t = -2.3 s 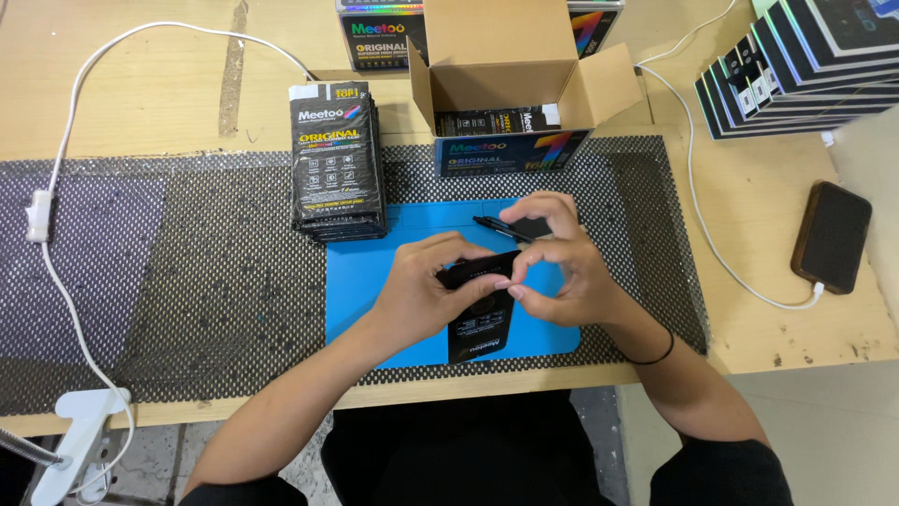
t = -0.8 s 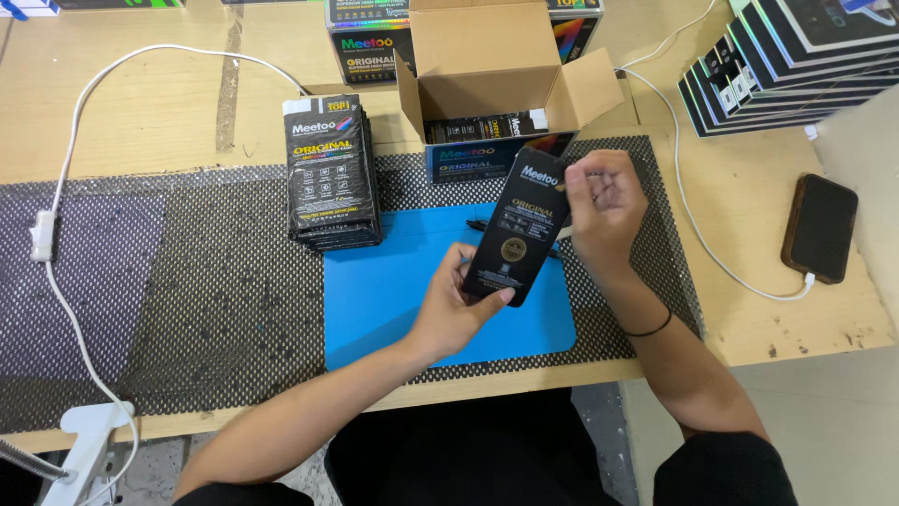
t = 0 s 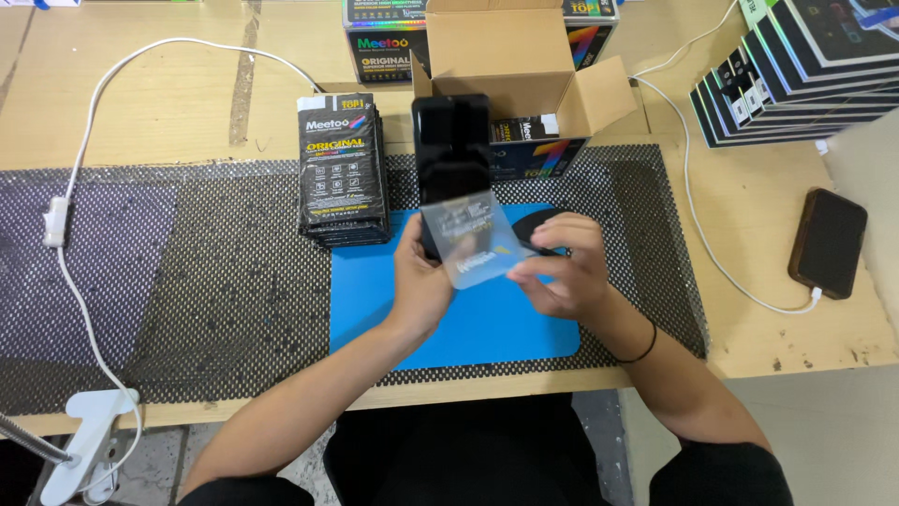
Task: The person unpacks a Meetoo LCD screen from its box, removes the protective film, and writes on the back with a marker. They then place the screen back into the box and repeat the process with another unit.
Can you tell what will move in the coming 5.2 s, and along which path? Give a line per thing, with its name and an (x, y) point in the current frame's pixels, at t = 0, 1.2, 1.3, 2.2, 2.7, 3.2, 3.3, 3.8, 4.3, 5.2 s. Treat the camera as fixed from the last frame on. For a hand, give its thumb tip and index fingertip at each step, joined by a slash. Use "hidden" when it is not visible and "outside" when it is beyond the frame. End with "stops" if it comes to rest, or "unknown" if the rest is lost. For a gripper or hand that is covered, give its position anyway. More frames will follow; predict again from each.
phone LCD screen with flex cable: (455, 176) (467, 168) (467, 168) (488, 180) (489, 183) (488, 184) (486, 182) (483, 179) (473, 172) (469, 157)
clear printed protective film: (472, 236) (534, 245) (533, 245) (534, 256) (536, 259) (534, 261) (534, 261) (534, 260) (532, 254) (486, 255)
left hand: (473, 240)/(456, 217) (477, 266)/(449, 215) (480, 268)/(449, 215) (487, 276)/(468, 234) (482, 281)/(467, 242) (481, 282)/(463, 243) (481, 282)/(463, 243) (481, 276)/(460, 232) (482, 274)/(459, 230) (470, 254)/(444, 196)
right hand: (511, 272)/(519, 271) (632, 188)/(621, 191) (629, 190)/(620, 191) (620, 190)/(615, 194) (618, 196)/(614, 199) (616, 198)/(612, 202) (615, 198)/(611, 202) (615, 198)/(611, 201) (616, 198)/(611, 201) (521, 314)/(556, 280)

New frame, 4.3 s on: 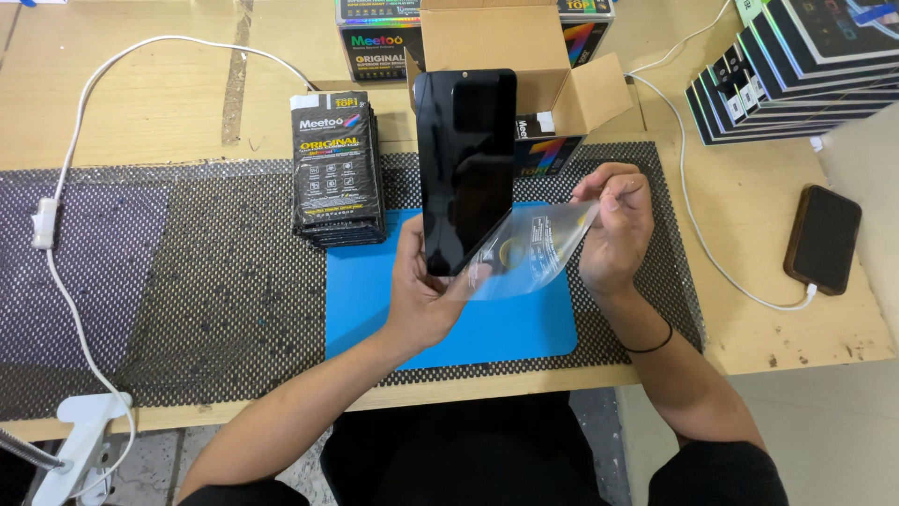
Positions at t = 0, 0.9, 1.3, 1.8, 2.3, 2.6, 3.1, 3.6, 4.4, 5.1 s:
phone LCD screen with flex cable: (466, 171) (463, 156) (444, 145) (442, 145) (475, 169) (494, 189) (511, 188) (504, 226) (504, 247) (508, 215)
clear printed protective film: (527, 253) (480, 255) (437, 311) (437, 314) (511, 214) (538, 219) (556, 219) (515, 224) (508, 222) (518, 218)
left hand: (476, 274)/(452, 230) (464, 254)/(438, 196) (462, 251)/(417, 193) (438, 262)/(423, 193) (470, 246)/(448, 184) (476, 257)/(465, 189) (479, 259)/(473, 192) (449, 240)/(475, 209) (435, 215)/(466, 215) (441, 222)/(466, 217)
right hand: (610, 196)/(606, 199) (516, 314)/(551, 279) (432, 388)/(427, 383) (436, 389)/(427, 384) (579, 249)/(589, 222) (623, 173)/(613, 181) (625, 169)/(619, 175) (582, 178)/(585, 193) (585, 181)/(585, 194) (605, 175)/(602, 188)

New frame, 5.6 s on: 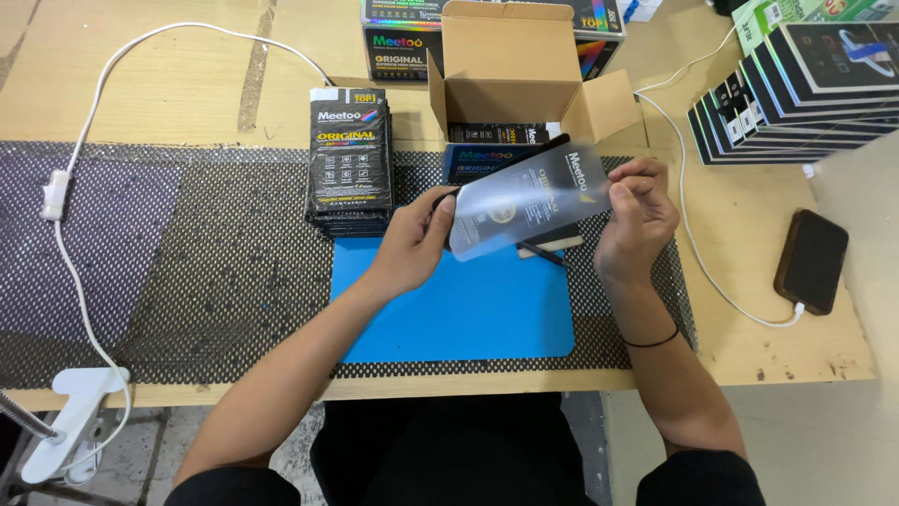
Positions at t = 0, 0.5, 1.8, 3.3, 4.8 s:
phone LCD screen with flex cable: (511, 191) (511, 191) (479, 259) (459, 292) (462, 293)
clear printed protective film: (528, 201) (514, 189) (479, 259) (459, 292) (462, 291)
black felt-edged squeegee: (552, 239) (552, 239) (552, 239) (567, 191) (482, 353)
left hand: (446, 202)/(471, 198) (437, 199)/(467, 194) (473, 223)/(461, 202) (469, 236)/(463, 233) (473, 236)/(467, 231)
right hand: (615, 184)/(612, 199) (618, 166)/(605, 179) (504, 235)/(499, 203) (580, 208)/(575, 187) (488, 378)/(473, 361)

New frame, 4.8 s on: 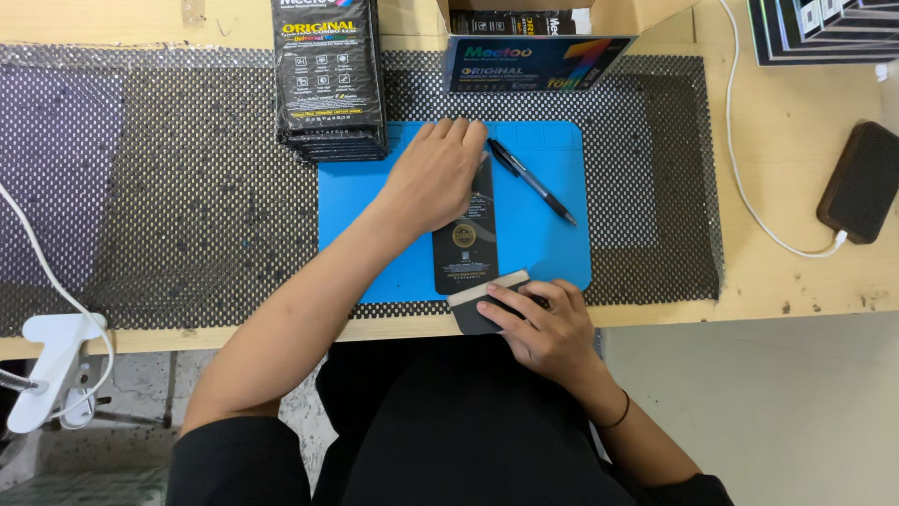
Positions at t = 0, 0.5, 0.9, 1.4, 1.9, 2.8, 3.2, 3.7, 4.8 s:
black felt-edged squeegee: (489, 302) (479, 303) (477, 304) (472, 304) (456, 288) (451, 175) (456, 205) (489, 276) (494, 158)
left hand: (476, 160)/(470, 153) (477, 158)/(474, 146) (489, 146)/(474, 149) (490, 146)/(473, 144) (475, 154)/(474, 140) (426, 142)/(455, 118) (413, 142)/(443, 129) (441, 155)/(445, 159) (462, 205)/(420, 211)
right hand: (493, 323)/(477, 304) (492, 320)/(472, 308) (516, 327)/(469, 300) (508, 320)/(462, 297) (488, 308)/(454, 287) (473, 170)/(445, 169) (457, 199)/(446, 188) (477, 276)/(475, 280) (509, 157)/(498, 147)

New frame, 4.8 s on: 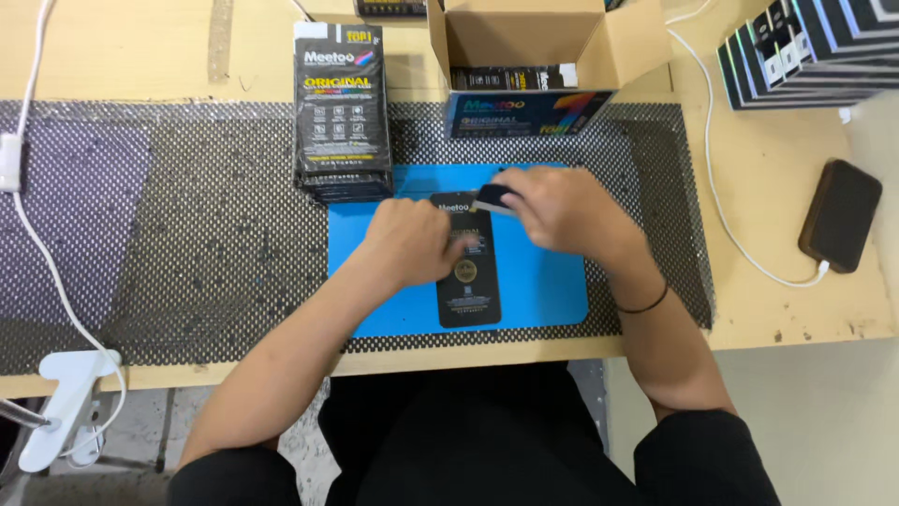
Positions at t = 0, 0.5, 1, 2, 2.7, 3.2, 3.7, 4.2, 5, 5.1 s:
phone LCD screen with flex cable: (465, 259) (463, 258) (462, 260) (458, 214) (502, 148) (532, 128) (537, 127) (524, 128) (648, 70) (649, 70)
black felt-edged squeegee: (496, 198) (485, 180) (538, 184) hidden hidden hidden hidden hidden (589, 199) (589, 199)
left hand: (466, 241)/(426, 246) (471, 263)/(421, 255) (462, 210)/(418, 251) (448, 157)/(445, 208) (521, 249)/(492, 179) (524, 249)/(534, 242) (498, 240)/(540, 245) (518, 244)/(529, 237) (532, 257)/(553, 221) (532, 258)/(553, 222)
right hand: (509, 197)/(499, 188) (504, 181)/(486, 168) (485, 228)/(503, 233) (496, 181)/(485, 164) (513, 184)/(513, 205) (544, 159)/(539, 188) (549, 153)/(542, 184) (541, 163)/(532, 187) (653, 101)/(630, 92) (651, 97)/(630, 89)

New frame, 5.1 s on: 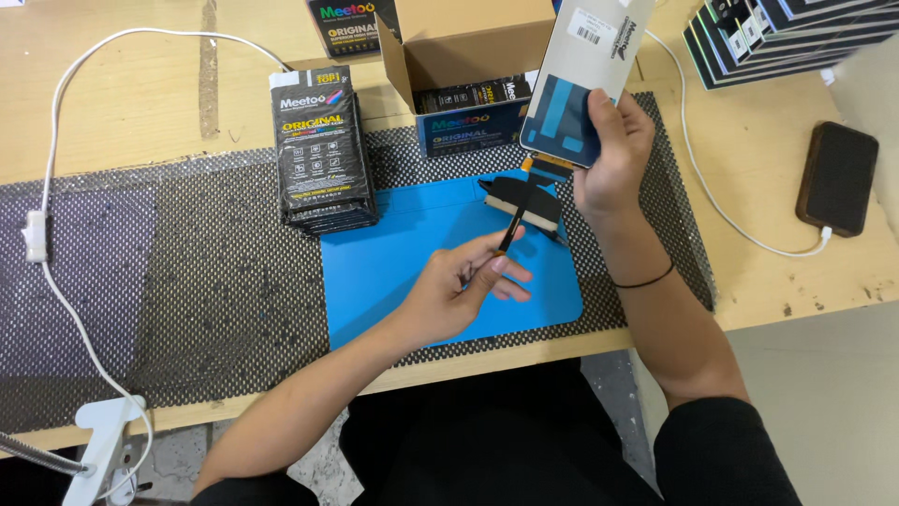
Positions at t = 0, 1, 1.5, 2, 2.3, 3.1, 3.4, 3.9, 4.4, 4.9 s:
phone LCD screen with flex cable: (587, 70) (535, 97) (531, 100) (465, 136) (425, 197) (464, 271) (462, 275) (461, 276) (468, 279) (465, 284)
black felt-edged squeegee: (524, 202) (524, 202) (524, 202) (524, 202) (524, 202) (516, 210) (499, 203) (546, 170) stops
black pen: (517, 209) (517, 209) (517, 209) (517, 209) (517, 209) (517, 209) (517, 209) (489, 206) (450, 227) (476, 239)
left hand: (503, 264)/(522, 227) (519, 348)/(530, 319) (519, 353)/(527, 323) (410, 196)/(392, 170) (418, 190)/(406, 169) (417, 230)/(417, 222) (424, 236)/(410, 225) (430, 234)/(413, 221) (440, 233)/(422, 218) (442, 238)/(423, 223)
right hand: (597, 95)/(578, 90) (551, 120)/(534, 101) (546, 121)/(528, 105) (481, 182)/(486, 200) (440, 243)/(453, 243) (503, 195)/(518, 195) (491, 224)/(496, 198) (514, 218)/(517, 201) (471, 235)/(429, 223) (456, 260)/(480, 258)

